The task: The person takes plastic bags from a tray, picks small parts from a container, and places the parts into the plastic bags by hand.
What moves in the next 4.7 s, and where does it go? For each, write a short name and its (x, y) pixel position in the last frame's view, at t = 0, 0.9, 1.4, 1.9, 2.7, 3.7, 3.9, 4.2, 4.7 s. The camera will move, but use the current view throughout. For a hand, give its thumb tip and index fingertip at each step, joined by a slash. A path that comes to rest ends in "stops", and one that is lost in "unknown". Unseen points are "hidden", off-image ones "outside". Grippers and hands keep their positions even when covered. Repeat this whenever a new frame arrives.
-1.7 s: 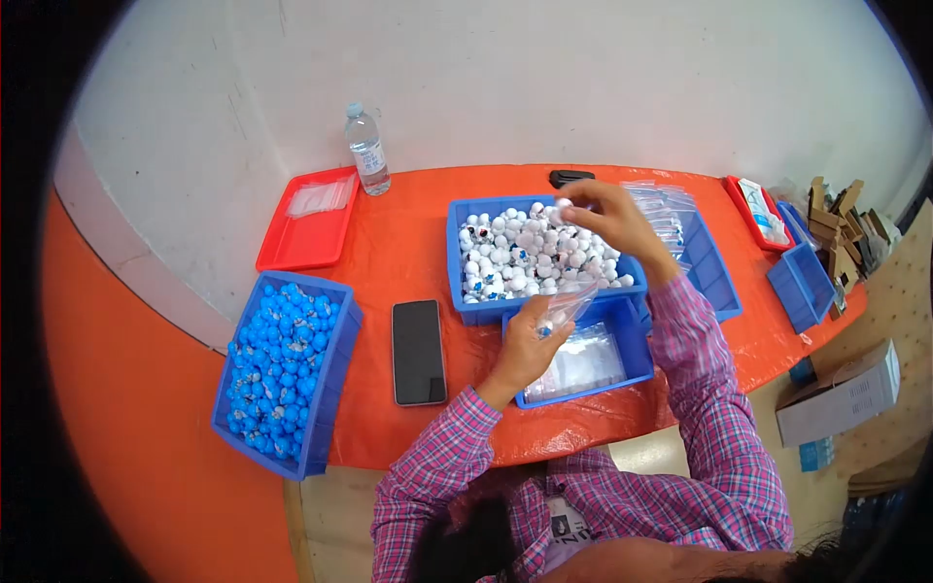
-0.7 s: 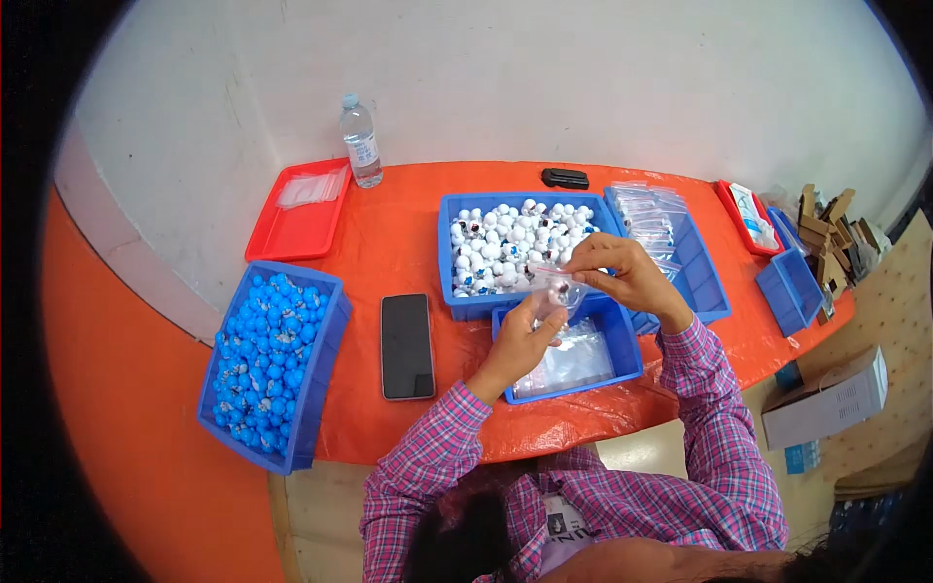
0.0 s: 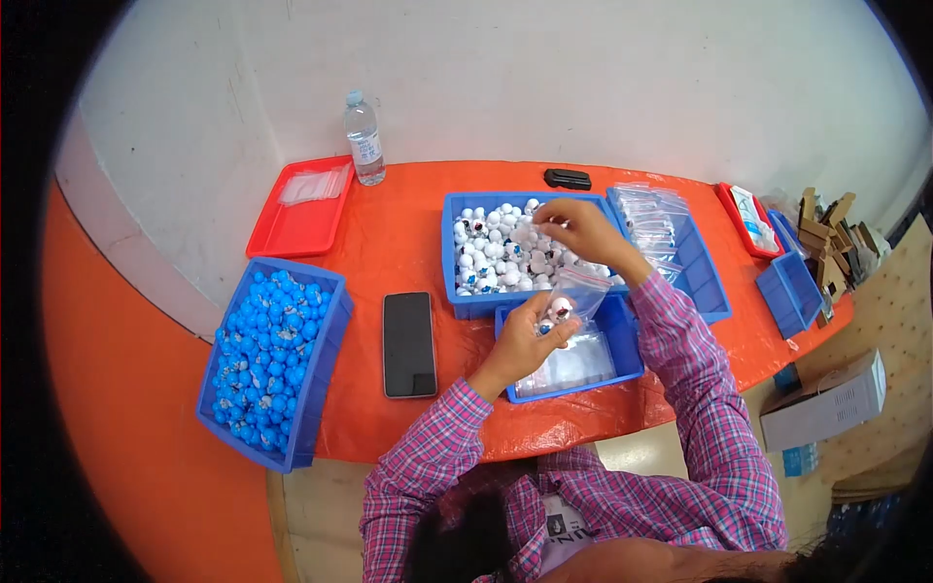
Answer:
clear zip bag: (574, 296) (554, 299) (543, 298) (536, 290) (540, 280) (504, 265) (508, 271) (510, 276) (534, 289)
white figurine with blue visor: (545, 326) (526, 321) (520, 315) (521, 312) (523, 307) hidden hidden hidden hidden
white figurine with dark red visor: (561, 308) (538, 308) (531, 298) (517, 293) (532, 289) (502, 278) (507, 283) (508, 288) (520, 303)
white figurine with blue visor: (536, 227) (578, 261) (576, 267) (546, 287) (545, 274) hidden hidden hidden hidden
left hand: (573, 325)/(570, 299) (552, 317)/(546, 296) (547, 311)/(540, 292) (537, 303)/(527, 277) (545, 315)/(536, 274) (511, 291)/(511, 263) (521, 298)/(514, 267) (541, 311)/(532, 277) (549, 323)/(546, 300)
right hand: (545, 232)/(538, 222) (588, 264)/(591, 246) (582, 270)/(586, 252) (565, 290)/(568, 271) (575, 254)/(578, 250) (557, 288)/(553, 275) (550, 296)/(550, 285) (543, 299)/(548, 289) (549, 280)/(549, 264)

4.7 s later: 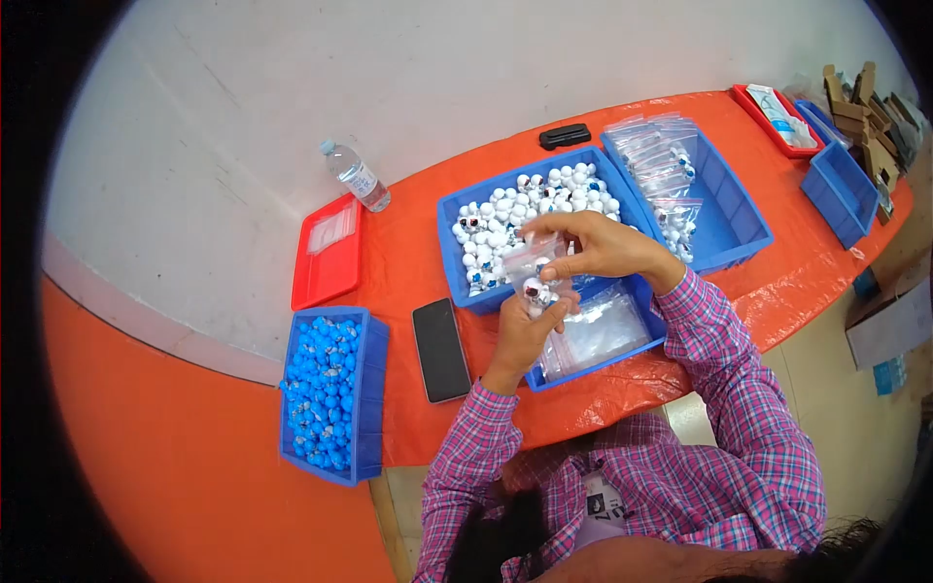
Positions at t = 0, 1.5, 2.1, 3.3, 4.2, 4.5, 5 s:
clear zip bag: (536, 275) (516, 262) (530, 274) (578, 259) (676, 144) (673, 153) (673, 153)
white figurine with dark red visor: (532, 290) (512, 276) (526, 285) hidden hidden hidden hidden
left hand: (565, 303)/(560, 280) (529, 284)/(524, 259) (559, 298)/(552, 259) (531, 286)/(527, 284) unknown
right hand: (539, 267)/(539, 248) (548, 259)/(548, 253) (547, 241)/(545, 240) (579, 214)/(580, 213) (701, 132)/(697, 133) (695, 175)/(691, 174) (676, 184)/(673, 180)

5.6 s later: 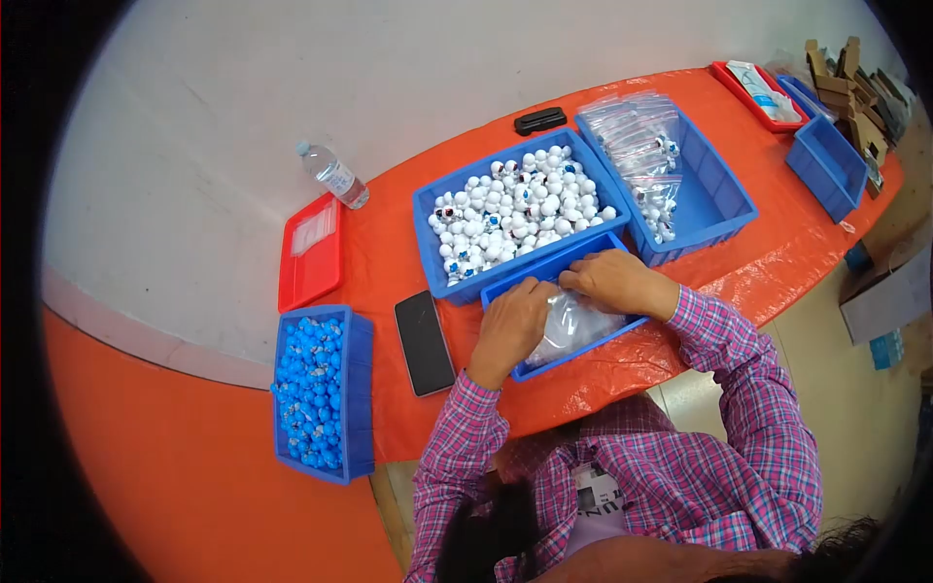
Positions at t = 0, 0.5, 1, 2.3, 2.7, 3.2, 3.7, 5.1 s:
clear zip bag: (566, 321) (566, 320) (567, 322) (549, 319) (542, 314) (554, 310) (555, 308) (572, 304)
left hand: (549, 313)/(550, 286) (547, 301)/(552, 279) (557, 315)/(565, 290) (523, 291)/(514, 282) (551, 311)/(542, 302) (547, 305)/(545, 305) (544, 307)/(537, 311) (596, 332)/(590, 259)
right hand: (579, 296)/(575, 286) (570, 299)/(564, 279) (578, 328)/(563, 299) (562, 297)/(558, 293) (557, 315)/(562, 311) (565, 315)/(573, 312) (578, 297)/(570, 292) (584, 311)/(578, 309)

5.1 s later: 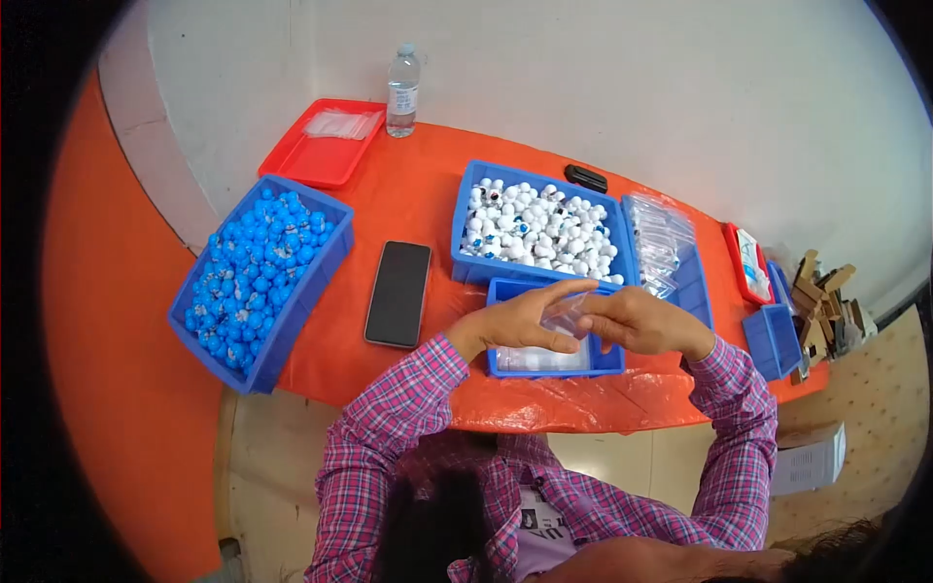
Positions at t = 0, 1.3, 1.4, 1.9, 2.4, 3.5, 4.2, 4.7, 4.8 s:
clear zip bag: (566, 319) (549, 298) (549, 300) (561, 306) (560, 313) (556, 302) (556, 299) (547, 296) (546, 299)
white figurine with blue visor: hidden hidden hidden hidden (486, 234) (571, 294) (561, 290) (535, 292) (534, 294)
white figurine with blue visor: hidden hidden hidden hidden hidden (506, 221) (577, 277) (558, 287) (558, 289)
left hand: (570, 352)/(590, 293) (566, 325)/(578, 283) (566, 324)/(577, 282) (574, 332)/(585, 290) (573, 341)/(587, 303) (564, 309)/(575, 290) (563, 311)/(568, 303) (559, 310)/(562, 294) (557, 311)/(561, 291)
right hand: (586, 328)/(574, 325) (777, 315)/(694, 255) (775, 281)/(695, 212) (561, 167)/(544, 150) (495, 237)/(485, 227) (510, 229)/(507, 219) (581, 289)/(575, 268) (567, 301)/(561, 284) (567, 299)/(563, 286)

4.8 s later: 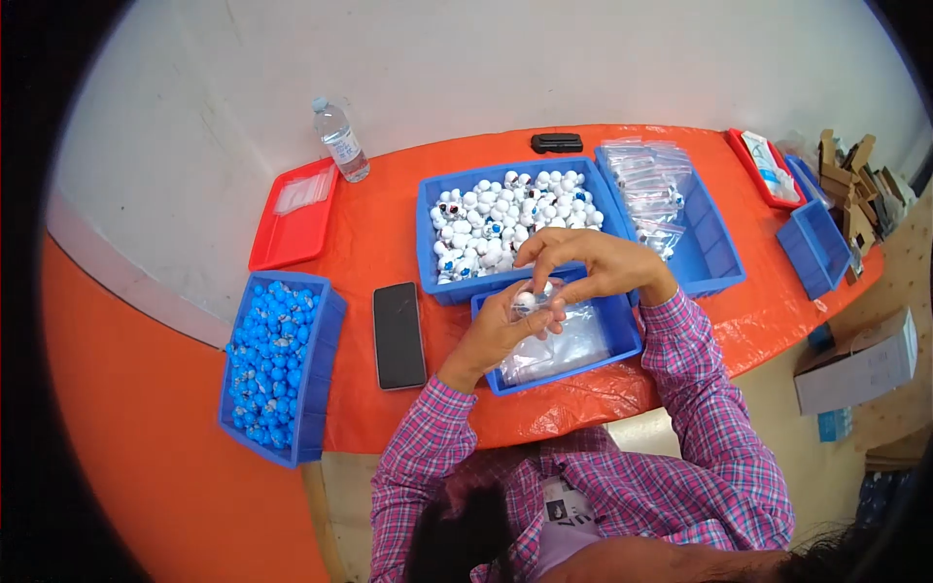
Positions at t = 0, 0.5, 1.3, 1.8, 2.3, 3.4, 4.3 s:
clear zip bag: (534, 306) (529, 282) (519, 250) (526, 254) (526, 273) (541, 281) (538, 294)
white figurine with blue visor: (523, 302) (529, 288) (512, 286) (512, 290) (513, 301) hidden (536, 321)
white figurine with blue visor: (544, 291) (544, 276) (525, 269) (529, 275) (528, 291) (549, 296) (544, 306)
left hand: (551, 314)/(555, 288) (544, 320)/(545, 277) (528, 302)/(525, 254) (508, 285)/(520, 256) (511, 291)/(529, 274) (526, 291)/(543, 278) (549, 329)/(557, 281)
right hand: (552, 302)/(543, 289) (545, 267)/(553, 259) (550, 229)/(556, 227) (559, 245)/(557, 240) (557, 277)/(550, 267) (573, 281)/(562, 272) (561, 284)/(550, 275)

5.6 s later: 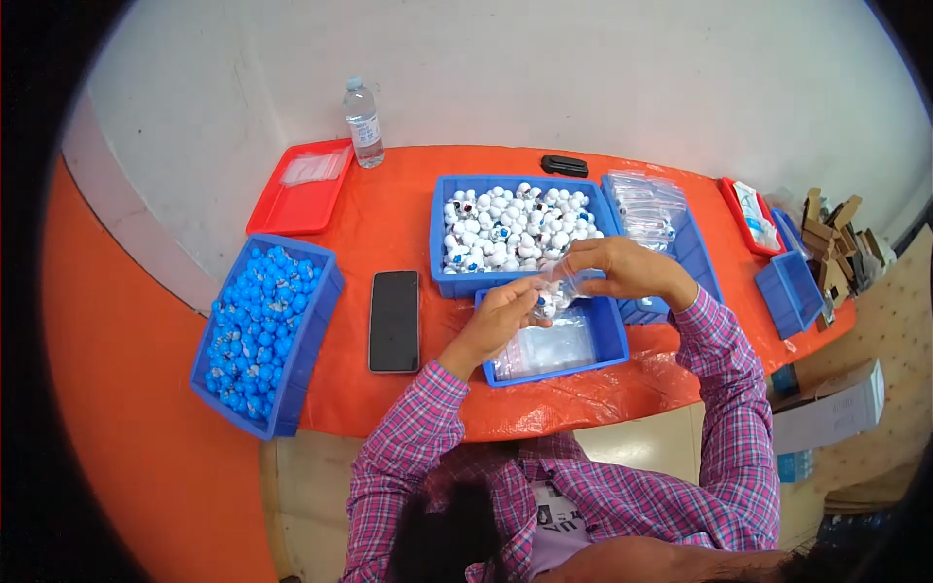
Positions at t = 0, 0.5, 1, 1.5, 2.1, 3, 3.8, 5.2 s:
clear zip bag: (554, 293) (561, 283) (565, 278) (553, 283) (557, 301) (547, 275) (538, 282) (532, 279)
white figurine with blue visor: (542, 303) (543, 287) (549, 290) (537, 290) (550, 320) (540, 301) (527, 311) (510, 304)
white figurine with blue visor: (560, 299) (566, 287) (580, 278) (564, 279) (569, 316) (559, 303) (550, 311) (529, 297)
left hand: (538, 295)/(550, 276) (548, 303)/(551, 262) (541, 287)/(544, 266) (555, 307)/(554, 279) (556, 306)/(557, 278) (550, 313)/(552, 283) (553, 327)/(565, 291) (536, 299)/(533, 272)
right hand: (585, 291)/(557, 275) (582, 303)/(568, 283) (580, 293)/(577, 267) (569, 289)/(566, 271) (575, 292)/(566, 287) (571, 263)/(570, 260) (559, 256)/(558, 259) (556, 259)/(553, 248)

